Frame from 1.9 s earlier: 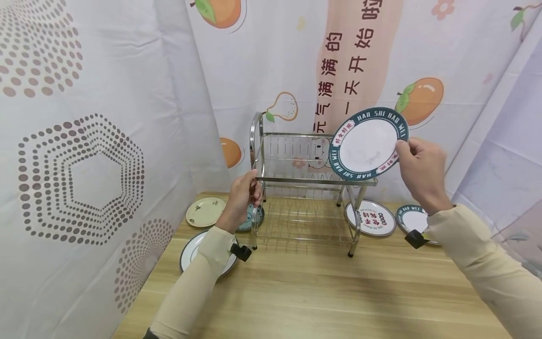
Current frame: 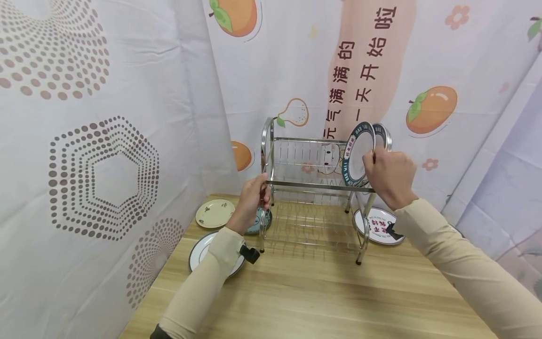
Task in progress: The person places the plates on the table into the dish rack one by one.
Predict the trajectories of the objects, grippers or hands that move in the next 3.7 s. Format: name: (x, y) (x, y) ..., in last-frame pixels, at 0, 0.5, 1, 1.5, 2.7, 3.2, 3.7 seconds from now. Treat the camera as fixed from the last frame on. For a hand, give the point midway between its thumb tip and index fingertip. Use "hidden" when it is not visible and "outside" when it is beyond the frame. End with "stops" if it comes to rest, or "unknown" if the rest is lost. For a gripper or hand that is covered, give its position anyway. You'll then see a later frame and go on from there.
right hand: (377, 161) (372, 167) (371, 172) (370, 175) (408, 195) (414, 207) (428, 217)

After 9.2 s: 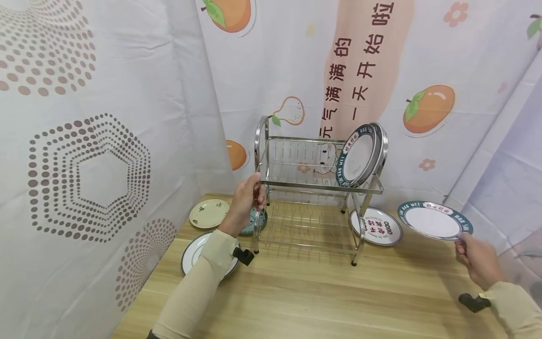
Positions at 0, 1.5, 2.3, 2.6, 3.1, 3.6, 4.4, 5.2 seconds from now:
white plate with teal lettered rim: (434, 220) (431, 210) (433, 204) (433, 200) (436, 192) (439, 187) (443, 178) (438, 169)
right hand: (461, 241) (463, 230) (465, 224) (466, 221) (470, 213) (476, 210) (481, 199) (477, 189)

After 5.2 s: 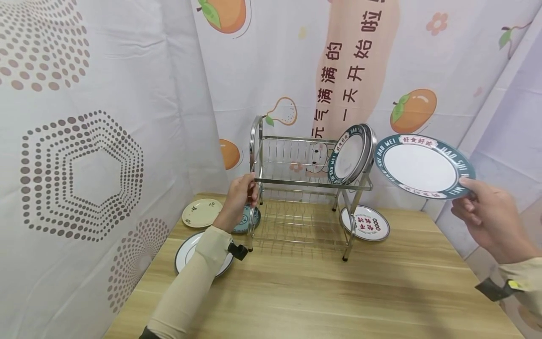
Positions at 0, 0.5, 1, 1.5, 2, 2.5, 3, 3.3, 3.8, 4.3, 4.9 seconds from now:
white plate with teal lettered rim: (423, 167) (411, 162) (399, 160) (386, 158) (371, 158) (363, 154) (360, 150) (356, 150) (349, 148) (343, 149) (337, 152)
right hand: (458, 185) (447, 179) (434, 177) (426, 177) (405, 172) (395, 166) (388, 161) (383, 159) (376, 159) (364, 160) (352, 161)

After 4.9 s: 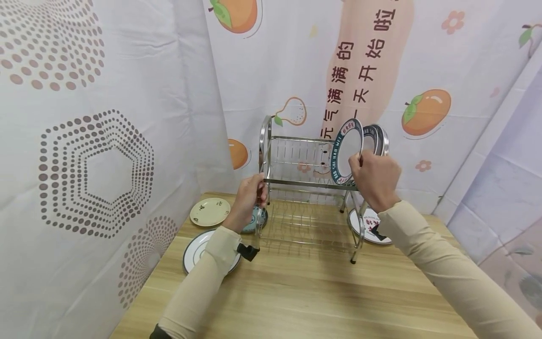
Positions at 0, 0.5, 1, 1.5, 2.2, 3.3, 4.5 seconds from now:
right hand: (363, 162) (361, 165) (358, 169) (359, 173) (368, 176) (404, 193) (406, 231)

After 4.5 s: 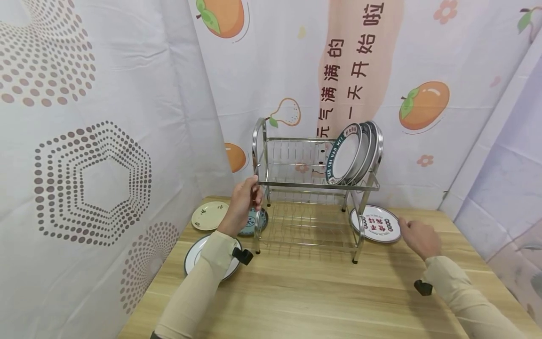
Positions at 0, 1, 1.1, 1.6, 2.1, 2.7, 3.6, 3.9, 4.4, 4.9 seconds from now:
white plate with red characters: (376, 224) (376, 224) (376, 224) (376, 224) (379, 225) (388, 222) (397, 214) (398, 212) (400, 208) (405, 202)
right hand: (406, 228) (399, 243) (397, 244) (394, 247) (398, 245) (407, 238) (422, 229) (424, 227) (430, 223) (435, 218)

